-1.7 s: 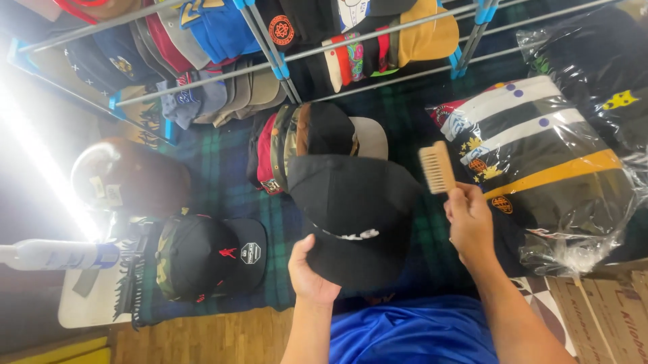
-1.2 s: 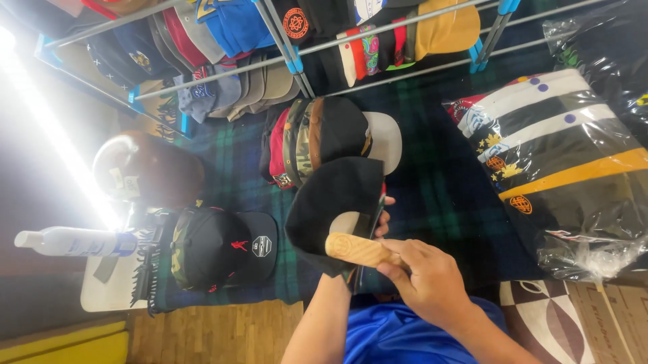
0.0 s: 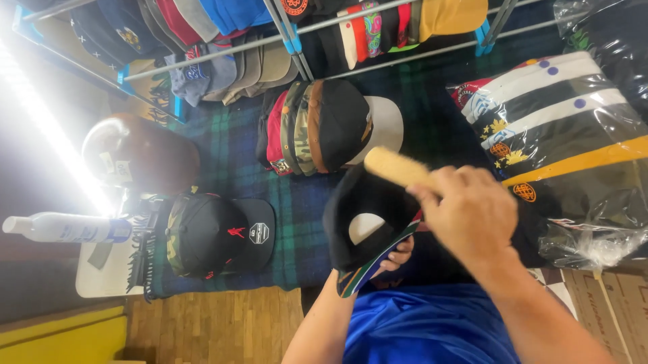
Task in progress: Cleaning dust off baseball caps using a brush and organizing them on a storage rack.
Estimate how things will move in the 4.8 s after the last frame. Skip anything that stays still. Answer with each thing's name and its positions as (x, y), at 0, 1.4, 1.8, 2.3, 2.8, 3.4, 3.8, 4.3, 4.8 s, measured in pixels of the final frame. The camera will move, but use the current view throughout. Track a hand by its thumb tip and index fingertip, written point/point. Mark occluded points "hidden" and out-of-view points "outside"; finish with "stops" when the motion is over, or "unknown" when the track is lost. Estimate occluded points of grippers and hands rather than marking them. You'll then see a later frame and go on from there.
wooden cleaning brush: (413, 176) (378, 246) (375, 255) (442, 162) (389, 190) (393, 206) (395, 217) stops
black cap with white lettering and flag-patterned underbrim: (370, 224) (327, 214) (323, 214) (328, 227) (347, 211) (393, 168) (431, 140) (430, 62) (412, 47)
left hand: (406, 232)/(430, 230) (379, 189)/(399, 189) (371, 187)/(385, 189) (378, 220)/(397, 217) (347, 205)/(361, 195) (390, 216)/(370, 207) (394, 219)/(388, 199) (390, 113)/(377, 93) (419, 65)/(402, 44)
right hand: (411, 187)/(439, 188) (376, 263)/(391, 260) (378, 271)/(391, 264) (436, 178)/(454, 177) (410, 243)/(404, 210) (420, 217)/(429, 187) (458, 186)/(462, 160) (466, 86)/(469, 79) (456, 56)/(462, 33)

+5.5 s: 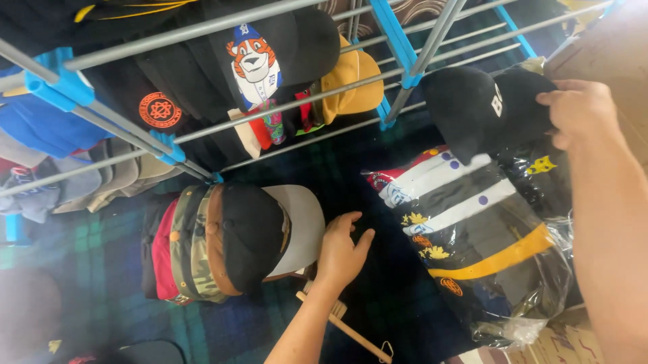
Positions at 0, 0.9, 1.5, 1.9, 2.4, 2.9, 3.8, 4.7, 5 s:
wooden cleaning brush: (344, 327) (344, 327) (344, 327) (344, 327) (344, 327) (353, 306) (368, 292) outside (352, 296)
black cap with white lettering and flag-patterned underbrim: (484, 106) (372, 68) (365, 79) (362, 90) stops
black cap with red logo and brim sticker: (132, 354) (132, 354) (132, 354) (132, 354) (132, 354) (132, 354) (218, 321) (243, 310) (259, 318)
left hand: (369, 232)/(360, 214) (376, 228)/(366, 211) (377, 229)/(366, 209) (377, 229)/(365, 209) (336, 270)/(337, 249) outside outside outside outside
right hand: (544, 103)/(548, 85) (411, 62)/(418, 55) (373, 85)/(386, 66) (423, 92)/(415, 89) (368, 288)/(365, 257) (334, 348)/(349, 298) (361, 326)/(367, 302) outside (353, 328)/(340, 309)

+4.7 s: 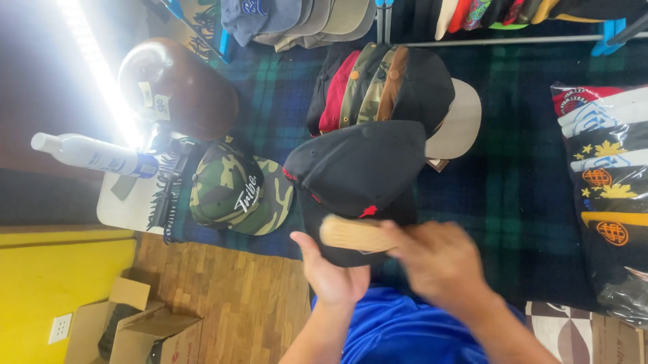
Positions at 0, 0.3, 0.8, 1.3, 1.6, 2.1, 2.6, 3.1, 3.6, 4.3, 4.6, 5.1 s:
wooden cleaning brush: (377, 237) (481, 203) (506, 205) (462, 212) (492, 164) (473, 177) (456, 184) (465, 182) (500, 214) (568, 226) (564, 216) (434, 260)
black cap with red logo and brim sticker: (354, 187) (364, 199) (375, 202) (381, 206) (374, 211) (373, 210) (381, 213) (389, 213) (399, 197) (439, 201) (411, 195) (413, 194)
left hand: (295, 234)/(330, 195) (298, 220)/(332, 193) (309, 217)/(347, 192) (316, 224)/(355, 197) (310, 235)/(340, 207) (346, 256)/(356, 213) (381, 272)/(367, 212) (398, 273)/(368, 215) (431, 275)/(430, 248) (409, 267)/(367, 240) (406, 256)/(404, 225) (415, 251)/(422, 240)
right hand: (404, 245)/(391, 222) (487, 216)/(484, 193) (512, 219)/(513, 203) (481, 225)/(481, 196) (509, 186)/(508, 160) (489, 192)/(487, 167) (476, 204)/(465, 185) (482, 206)/(476, 176) (547, 224)/(484, 217) (505, 238)/(515, 240) (507, 238)/(523, 240) (448, 273)/(439, 276)

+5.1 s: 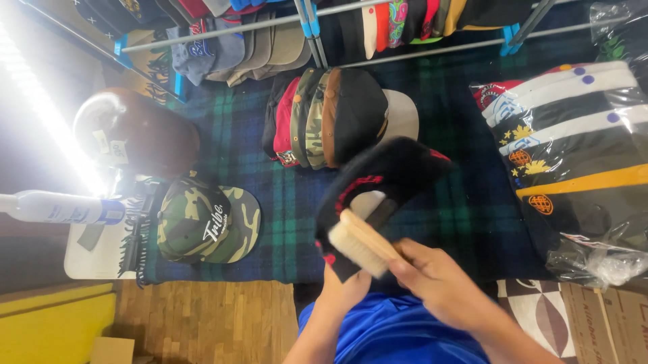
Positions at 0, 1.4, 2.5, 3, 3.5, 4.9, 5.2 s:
wooden cleaning brush: (383, 251) (397, 264) hidden hidden (405, 227) stops
black cap with red logo and brim sticker: (375, 197) (351, 177) (398, 184) (413, 195) (599, 85) (522, 2) (509, 2)
left hand: (372, 247)/(376, 235) (347, 227)/(361, 225) (329, 265)/(394, 216) (405, 244)/(404, 226) (393, 205)/(387, 182) (394, 201)/(370, 172) (394, 201)/(370, 180)
right hand: (396, 261)/(394, 266) (400, 274)/(407, 258) (445, 241)/(427, 238) (439, 258)/(451, 233) (624, 159)/outside (585, 1)/(577, 1) (550, 7)/(549, 11)

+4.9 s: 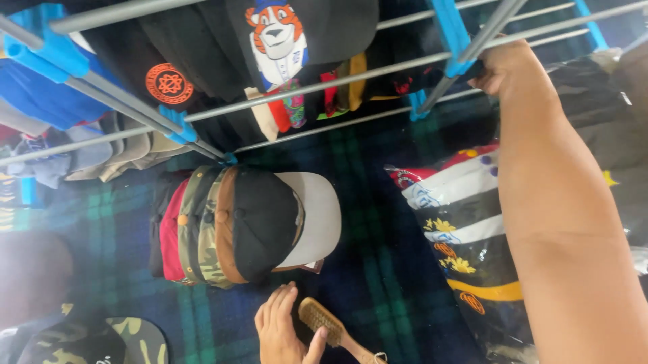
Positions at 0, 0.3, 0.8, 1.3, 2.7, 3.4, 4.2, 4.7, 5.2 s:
wooden cleaning brush: (342, 337) (342, 337) (342, 337) (342, 337) (395, 290) (419, 312) outside outside outside
black cap with red logo and brim sticker: (425, 61) (412, 59) (403, 94) stops
camouflage cap with white Tribe lettering: (101, 344) (101, 344) (101, 344) (101, 344) (319, 300) (329, 277) (330, 272) (296, 266) (289, 286)
left hand: (324, 326)/(293, 289) (325, 321)/(296, 290) (323, 333)/(297, 295) (285, 359)/(261, 322) (289, 356)/(252, 332) (306, 362)/(265, 341) (274, 361)/(313, 318) outside/(298, 343) outside/(244, 355)
right hand: (481, 62)/(474, 63) (451, 67)/(451, 70) (440, 87)/(461, 73) (406, 222)/(407, 206) (390, 306)/(405, 285) (401, 324)/(412, 312) outside outside outside

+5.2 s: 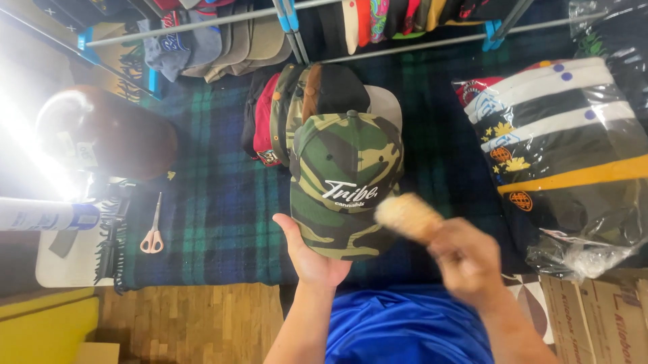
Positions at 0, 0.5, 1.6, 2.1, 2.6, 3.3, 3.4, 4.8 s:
wooden cleaning brush: (425, 226) (449, 208) (410, 201) (470, 186) (451, 213) (418, 201) (422, 202) (427, 214)
camouflage cap with white Tribe lettering: (346, 184) (341, 188) (356, 210) (348, 206) (362, 202) (334, 228) (321, 227) (255, 209)
left hand: (276, 216)/(323, 179) (268, 214)/(312, 180) (337, 239)/(339, 197) (295, 233)/(336, 208) (324, 217)/(352, 203) (335, 214)/(369, 211) (341, 212)/(375, 210) (293, 199)/(302, 196)
right hand: (435, 246)/(437, 251) (457, 227)/(458, 231) (420, 226)/(409, 213) (470, 200)/(476, 178) (457, 221)/(454, 204) (428, 207)/(412, 200) (424, 214)/(412, 207) (428, 240)/(419, 213)

